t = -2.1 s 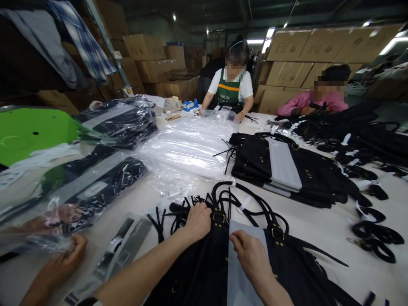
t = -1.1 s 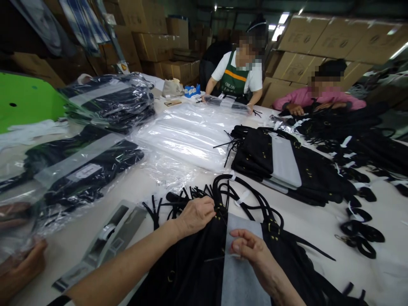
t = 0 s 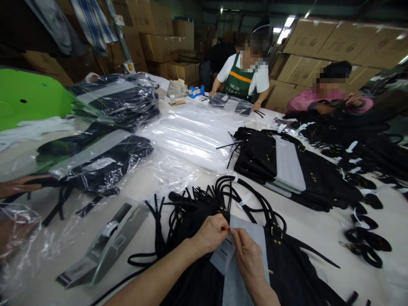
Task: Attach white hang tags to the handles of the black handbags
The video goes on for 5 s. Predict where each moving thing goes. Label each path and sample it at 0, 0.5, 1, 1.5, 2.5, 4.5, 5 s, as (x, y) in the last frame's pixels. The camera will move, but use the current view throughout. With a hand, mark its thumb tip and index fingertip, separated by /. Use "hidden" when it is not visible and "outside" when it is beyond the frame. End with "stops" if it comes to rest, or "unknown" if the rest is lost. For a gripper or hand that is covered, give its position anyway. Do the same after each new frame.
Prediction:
pale grey-white rectangular hang tag: (222, 256) (229, 250) (229, 247) (229, 251) (229, 253) hidden hidden
left hand: (226, 231)/(229, 235) (220, 225)/(226, 226) (219, 221)/(226, 225) (223, 224)/(227, 230) (220, 225)/(224, 230) (218, 237)/(224, 225) (206, 229)/(216, 219)
right hand: (233, 230)/(230, 234) (233, 221)/(232, 225) (234, 220)/(232, 224) (232, 220)/(231, 225) (229, 223)/(226, 224) unknown

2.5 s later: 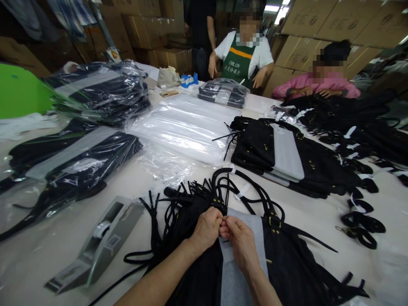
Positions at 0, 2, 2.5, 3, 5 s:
pale grey-white rectangular hang tag: (226, 247) hidden hidden (207, 242) (207, 242)
left hand: (217, 219)/(221, 224) (215, 231)/(222, 219) (203, 223)/(213, 213) unknown

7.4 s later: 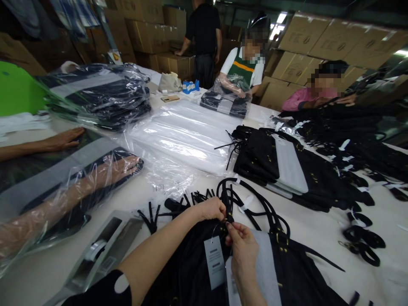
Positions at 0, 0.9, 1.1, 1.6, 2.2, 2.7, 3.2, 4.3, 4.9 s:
white rounded barcode hang tag: (232, 281) (227, 258) (227, 258) (227, 258) (227, 256) (224, 255) (228, 250) (212, 240) (185, 269)
left hand: (222, 221)/(227, 222) (211, 208)/(213, 207) (212, 208)/(214, 207) (215, 210)/(215, 208) (212, 213)/(218, 211) (215, 214)/(220, 214) (213, 224)/(217, 223) (210, 247)/(210, 230) (172, 285)/(182, 268)
right hand: (229, 222)/(233, 225) (220, 213)/(216, 210) (220, 212)/(215, 212) (219, 212)/(218, 216) (221, 210)/(219, 213) (226, 238)/(234, 229) (229, 241)/(228, 241) (216, 247)/(209, 255) (216, 265)/(220, 258)

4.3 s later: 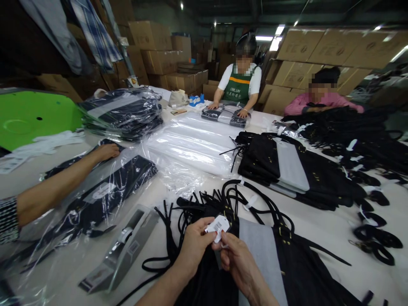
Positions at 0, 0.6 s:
pale grey-white rectangular hang tag: (218, 258) (218, 247)
white rounded barcode hang tag: (218, 227) (196, 248)
left hand: (216, 232)/(217, 220) (187, 259)/(194, 247)
right hand: (221, 231)/(216, 240) (223, 251)/(226, 246)

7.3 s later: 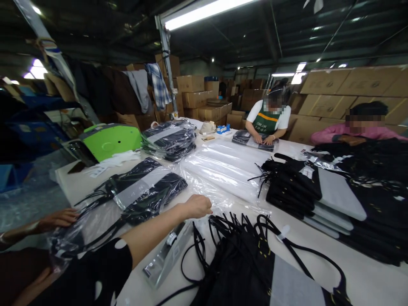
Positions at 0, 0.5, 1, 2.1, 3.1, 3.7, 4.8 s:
pale grey-white rectangular hang tag: (203, 226) (199, 225) (241, 264) hidden (271, 293) (264, 282) (265, 285)
left hand: (211, 213)/(205, 213) (207, 205)/(201, 206) (238, 249)/(234, 258) unknown

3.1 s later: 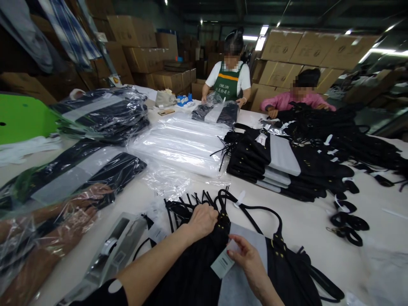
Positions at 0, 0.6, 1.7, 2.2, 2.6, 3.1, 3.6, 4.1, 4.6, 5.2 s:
pale grey-white rectangular hang tag: (222, 263) (218, 253) (219, 255) (220, 254) (222, 252) (221, 253) (220, 255) (221, 256) (218, 251) (199, 254)
left hand: (215, 218)/(214, 221) (225, 240)/(227, 235) (217, 225)/(221, 226) (219, 226)/(223, 228) (220, 229)/(224, 234) (220, 230)/(221, 238) (219, 231)/(219, 237) (219, 232)/(217, 239) (217, 232)/(218, 239) (203, 224)/(213, 214)
right hand: (229, 250)/(229, 237) (228, 234)/(225, 242) (228, 228)/(227, 229) (228, 228)/(228, 229) (230, 229)/(230, 230) (227, 230)/(227, 231) (225, 231)/(224, 234) (223, 231)/(222, 236) (221, 240)/(222, 234) (201, 273)/(193, 259)

